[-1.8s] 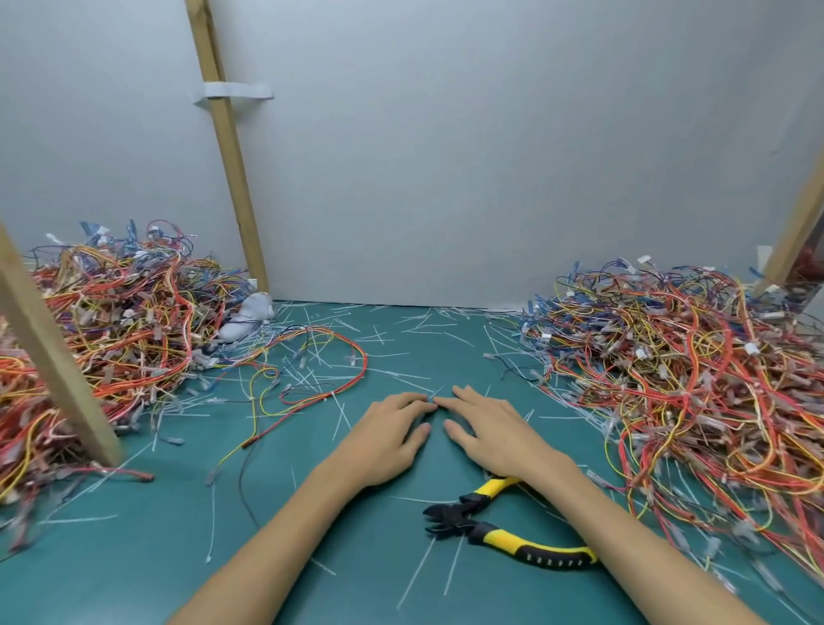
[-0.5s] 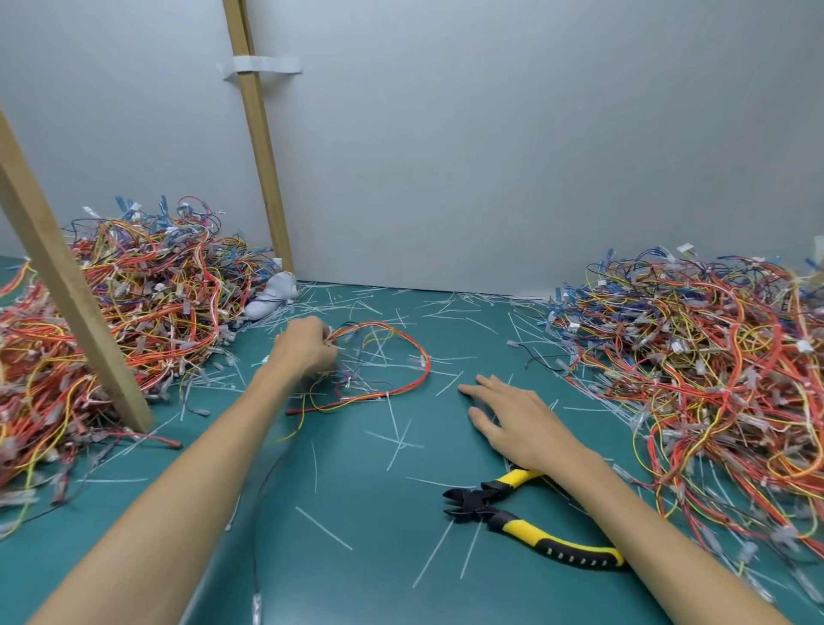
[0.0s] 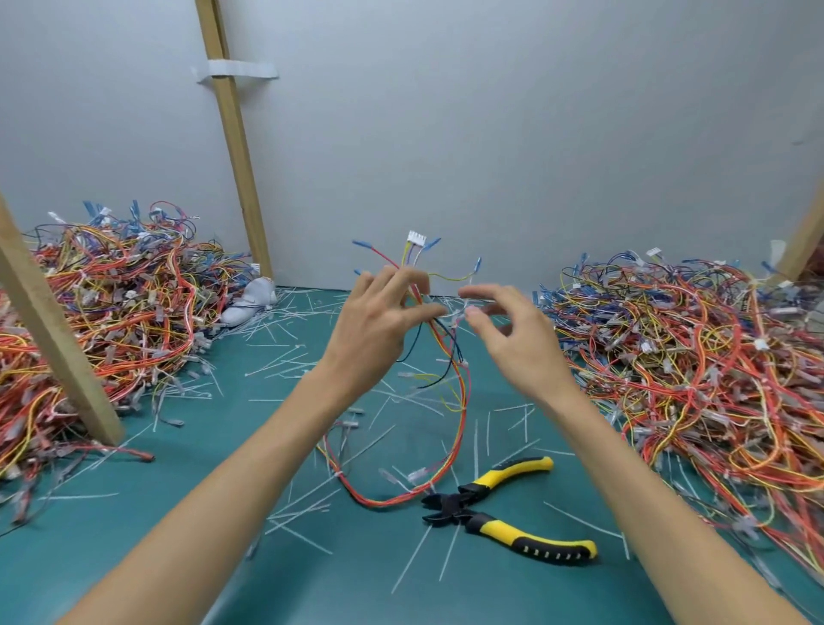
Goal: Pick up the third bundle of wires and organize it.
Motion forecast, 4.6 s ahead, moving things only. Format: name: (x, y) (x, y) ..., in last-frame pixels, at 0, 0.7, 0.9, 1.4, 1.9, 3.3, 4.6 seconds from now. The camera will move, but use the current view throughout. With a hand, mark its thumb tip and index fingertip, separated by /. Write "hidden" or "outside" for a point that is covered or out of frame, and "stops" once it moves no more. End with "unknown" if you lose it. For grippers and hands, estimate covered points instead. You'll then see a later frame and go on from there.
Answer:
red and multicolored wire bundle: (444, 374) (473, 399) (471, 401) (466, 427) (466, 431) (469, 407) (487, 385)
left hand: (400, 309)/(439, 309) (404, 317)/(393, 294) (430, 348)/(433, 344) (428, 379)/(437, 384) (428, 377)/(432, 391) (419, 348)/(441, 341) (364, 283)/(380, 294)
right hand: (465, 309)/(456, 295) (469, 353)/(463, 333) (466, 351)/(463, 338) (468, 387)/(452, 365) (471, 382)/(453, 364) (479, 321)/(475, 303) (494, 320)/(483, 304)

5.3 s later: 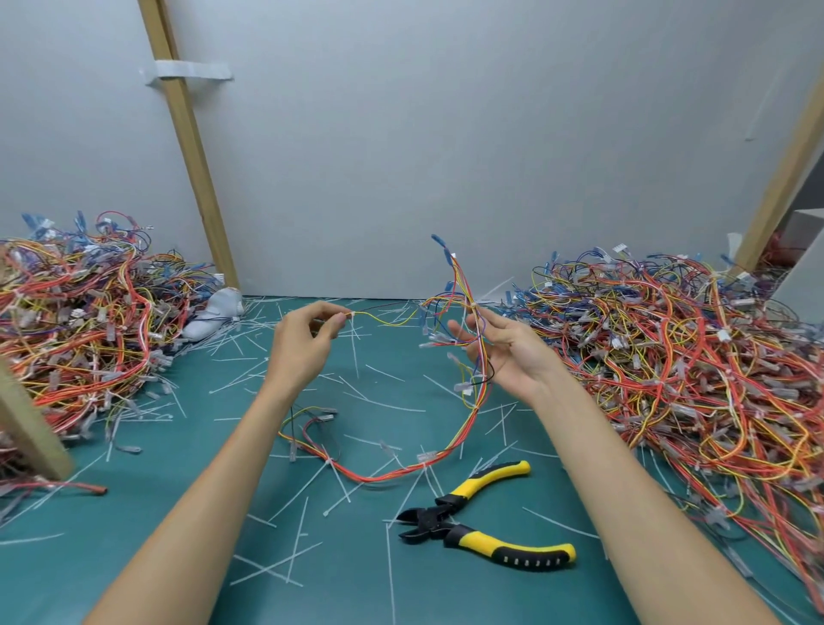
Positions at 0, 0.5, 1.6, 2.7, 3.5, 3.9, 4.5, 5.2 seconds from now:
red and multicolored wire bundle: (461, 393) (459, 384) (413, 385) (423, 384) (441, 379) (439, 360) (426, 321) (426, 348)
left hand: (342, 316)/(353, 318) (431, 367)/(438, 360) (407, 393)/(419, 394) (417, 395)/(425, 392) (388, 371)/(412, 395) (355, 398)/(357, 400) (339, 340)/(377, 343) (316, 348)/(366, 354)
right hand: (469, 326)/(461, 309) (474, 289)/(479, 272) (501, 301)/(471, 302) (516, 301)/(480, 304) (561, 286)/(524, 289) (591, 279)/(555, 279) (566, 288)/(531, 286) (548, 298)/(514, 294)

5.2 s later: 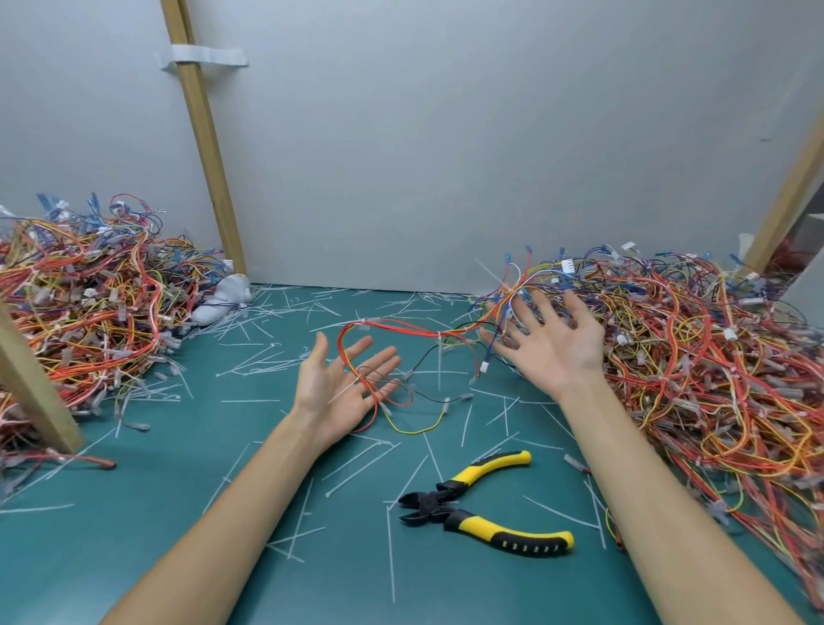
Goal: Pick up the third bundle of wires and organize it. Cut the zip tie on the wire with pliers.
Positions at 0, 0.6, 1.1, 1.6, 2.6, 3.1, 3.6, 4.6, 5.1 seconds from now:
red and multicolored wire bundle: (431, 338) (425, 360) (421, 362) (420, 365) (425, 372) (415, 383) (415, 386) (376, 365) (384, 369)
left hand: (323, 334)/(372, 342) (333, 327)/(354, 338) (335, 327)/(349, 339) (341, 328)/(346, 344) (336, 344)/(339, 323) (317, 360)/(334, 339) (370, 351)/(388, 335) (409, 389)/(416, 390) (422, 390)/(429, 391)
right hand: (555, 291)/(521, 286) (538, 300)/(504, 298) (534, 299)/(499, 299) (537, 299)/(504, 300) (491, 339)/(495, 334) (488, 341)/(483, 344) (463, 340)/(455, 335) (461, 400)/(449, 395) (452, 544)/(458, 459)

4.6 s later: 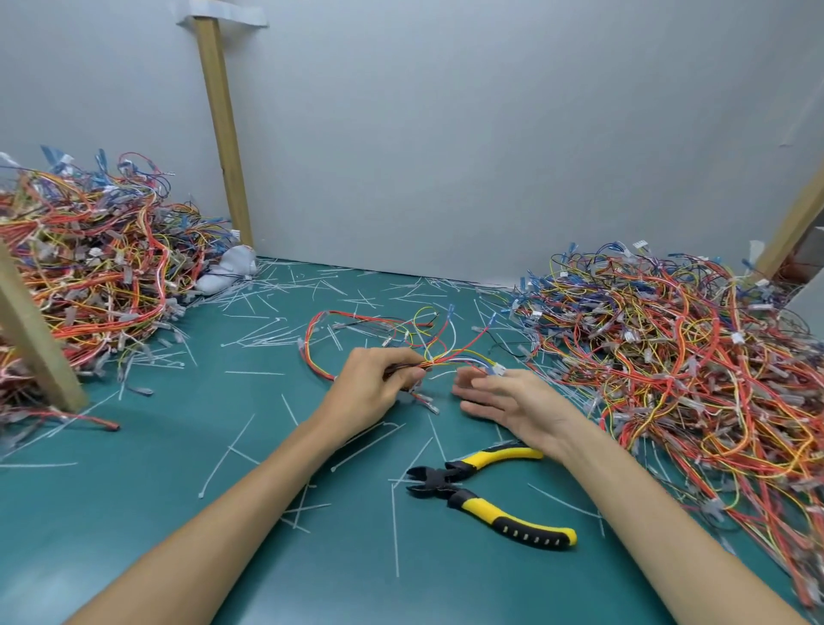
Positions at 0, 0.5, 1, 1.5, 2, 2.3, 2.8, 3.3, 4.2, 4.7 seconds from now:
red and multicolored wire bundle: (386, 345) (395, 350) (392, 347) (395, 351) (395, 356) (397, 359) (402, 360) (397, 357) (438, 352) (435, 368)
yellow and black cutting pliers: (484, 490) (477, 488) (507, 389) (492, 403) (490, 410) (493, 412) (498, 413) (498, 412) (538, 380) (539, 381)
left hand: (418, 371)/(425, 373) (431, 373)/(438, 375) (428, 381)/(421, 391) (417, 393)/(419, 401) (429, 397)/(432, 401) (437, 397)/(436, 400) (439, 396)/(445, 399) (439, 400)/(438, 404) (435, 355)/(429, 358) (425, 367)/(444, 366)
right hand: (469, 386)/(457, 380) (459, 523)/(464, 443) (497, 399)/(520, 384) (486, 411)/(514, 395) (480, 421)/(514, 419) (485, 411)/(517, 435) (492, 422)/(520, 414) (490, 420)/(514, 411) (532, 385)/(552, 383) (534, 383)/(546, 382)

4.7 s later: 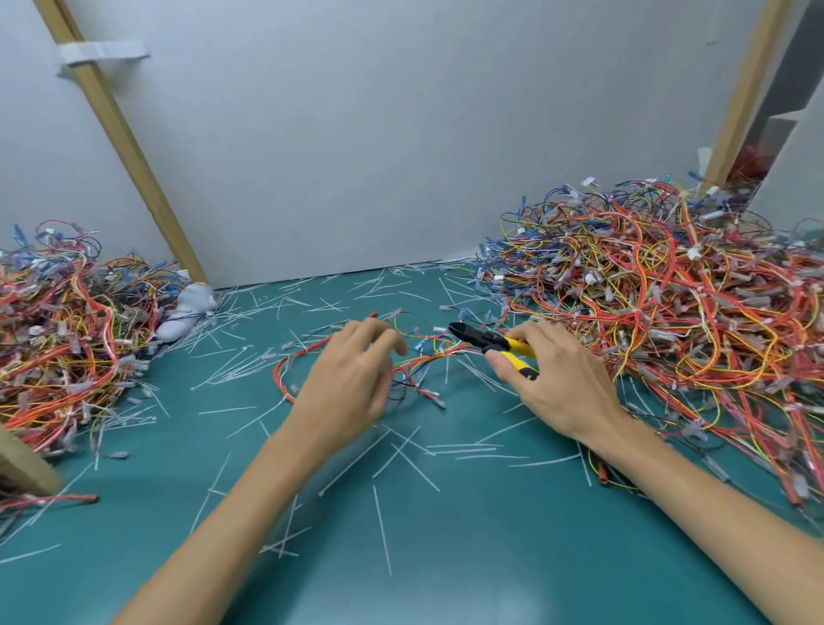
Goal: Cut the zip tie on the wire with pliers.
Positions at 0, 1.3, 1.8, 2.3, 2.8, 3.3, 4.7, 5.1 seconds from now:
red and multicolored wire bundle: (393, 361) (389, 370) (383, 370) (376, 370) (372, 368) (360, 366) stops
yellow and black cutting pliers: (502, 347) (504, 354) (513, 353) (512, 355) (505, 356) (508, 353) (480, 385) (485, 387)
left hand: (383, 362)/(401, 356) (414, 361)/(410, 366) (433, 389)/(436, 345) (428, 352)/(415, 346) (426, 367)/(420, 393) (409, 359)/(403, 382) (421, 367)/(415, 387) (419, 367)/(414, 390)
right hand: (492, 352)/(508, 346) (460, 373)/(472, 353) (471, 375)/(481, 352) (471, 376)/(482, 357) (471, 364)/(473, 358) (478, 350)/(495, 382) (493, 407)/(501, 385) (494, 407)/(508, 396)

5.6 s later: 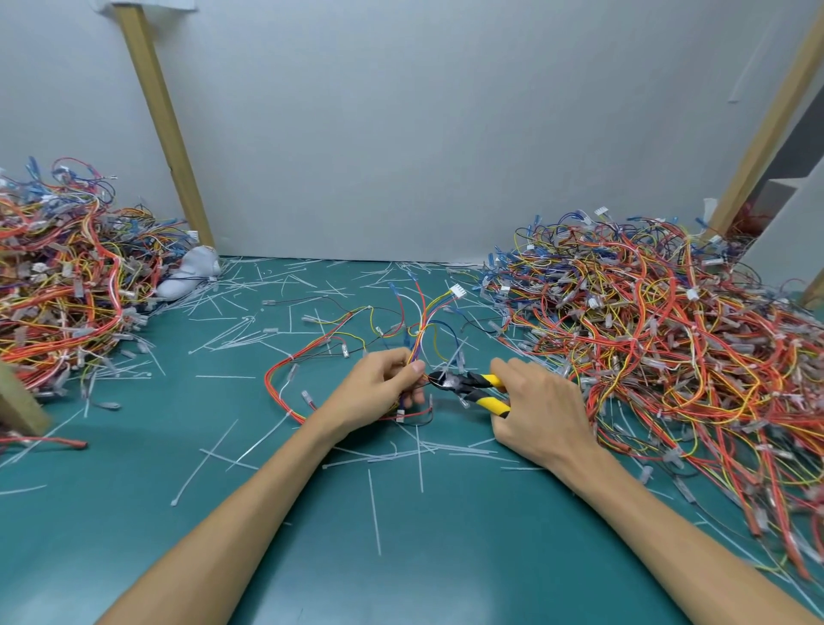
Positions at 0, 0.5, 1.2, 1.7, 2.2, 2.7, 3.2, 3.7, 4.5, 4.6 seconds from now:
right hand: (500, 412)/(508, 395) (486, 409)/(500, 396) (490, 414)/(501, 399) (493, 415)/(502, 401) (497, 414)/(510, 402) (498, 415)/(505, 399) (500, 414)/(506, 396) (507, 411)/(504, 375) (516, 419)/(513, 397) (510, 421)/(517, 402)

